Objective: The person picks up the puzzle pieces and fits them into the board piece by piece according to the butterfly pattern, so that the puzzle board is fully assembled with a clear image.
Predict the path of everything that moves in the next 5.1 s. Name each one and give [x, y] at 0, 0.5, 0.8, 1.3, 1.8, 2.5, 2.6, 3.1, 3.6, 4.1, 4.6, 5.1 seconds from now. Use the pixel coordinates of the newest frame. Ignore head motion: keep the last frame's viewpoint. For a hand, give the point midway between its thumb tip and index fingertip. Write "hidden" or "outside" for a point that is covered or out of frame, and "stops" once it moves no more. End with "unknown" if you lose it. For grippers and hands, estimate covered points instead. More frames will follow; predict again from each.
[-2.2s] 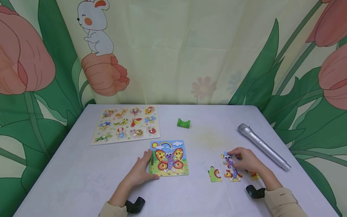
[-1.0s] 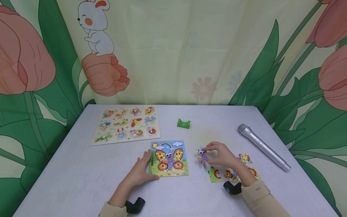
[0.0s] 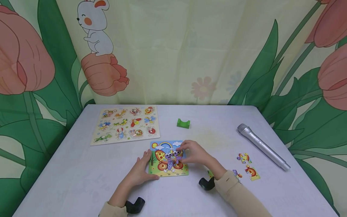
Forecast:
purple butterfly face puzzle piece: [178, 155] [171, 156] [170, 157] stops
right hand: [180, 157] [173, 158] [171, 159] [170, 159] [170, 159] [170, 158] [170, 157] [177, 155] [192, 153] [210, 153] [226, 154] [239, 157]

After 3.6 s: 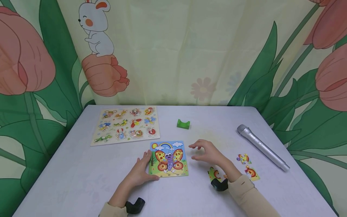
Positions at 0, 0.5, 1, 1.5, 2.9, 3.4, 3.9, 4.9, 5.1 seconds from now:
yellow upper wing puzzle piece: [244, 159] [244, 159] [244, 159] [244, 159] [243, 158] [238, 155] [224, 153] [194, 154] [188, 154]
right hand: [192, 153] [210, 153] [226, 154] [239, 157] [248, 160] [244, 159] [231, 156] [200, 156] [194, 157]

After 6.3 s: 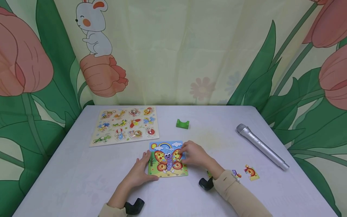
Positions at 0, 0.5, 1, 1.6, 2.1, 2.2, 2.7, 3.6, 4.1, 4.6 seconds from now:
right hand: [181, 159] [181, 159] [180, 158] [182, 157] [190, 159] [193, 159] [207, 165] [215, 175] [217, 177] [215, 174]

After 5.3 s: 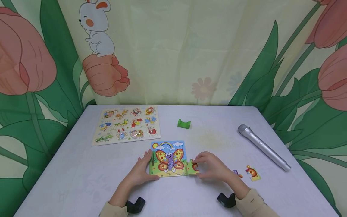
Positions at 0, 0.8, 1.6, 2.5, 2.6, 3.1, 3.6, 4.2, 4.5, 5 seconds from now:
green corner puzzle piece: [192, 168] [168, 167] [158, 168] stops
right hand: [196, 170] [170, 169] [160, 170] [159, 170] [160, 170] [169, 168] [188, 168] [213, 171] [227, 174] [237, 178]

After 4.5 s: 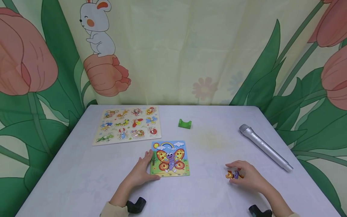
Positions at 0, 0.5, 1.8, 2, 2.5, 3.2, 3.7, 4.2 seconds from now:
butterfly lower body puzzle piece: [234, 175] [234, 176] [232, 172] [226, 170] [208, 166] [180, 166] [172, 166] [171, 167]
right hand: [228, 174] [238, 178] [237, 175] [231, 173] [213, 170] [186, 169] [176, 171] [173, 172]

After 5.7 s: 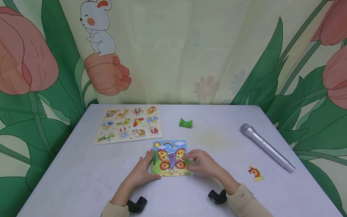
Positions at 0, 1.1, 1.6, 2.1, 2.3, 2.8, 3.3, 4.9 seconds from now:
orange lower wing corner puzzle piece: [255, 173] [255, 173] [255, 173] [255, 173] [255, 173] [257, 175] [254, 173] [195, 165]
right hand: [186, 166] [227, 164] [242, 169] [251, 173] [254, 175] [260, 176] [257, 175] [198, 167]

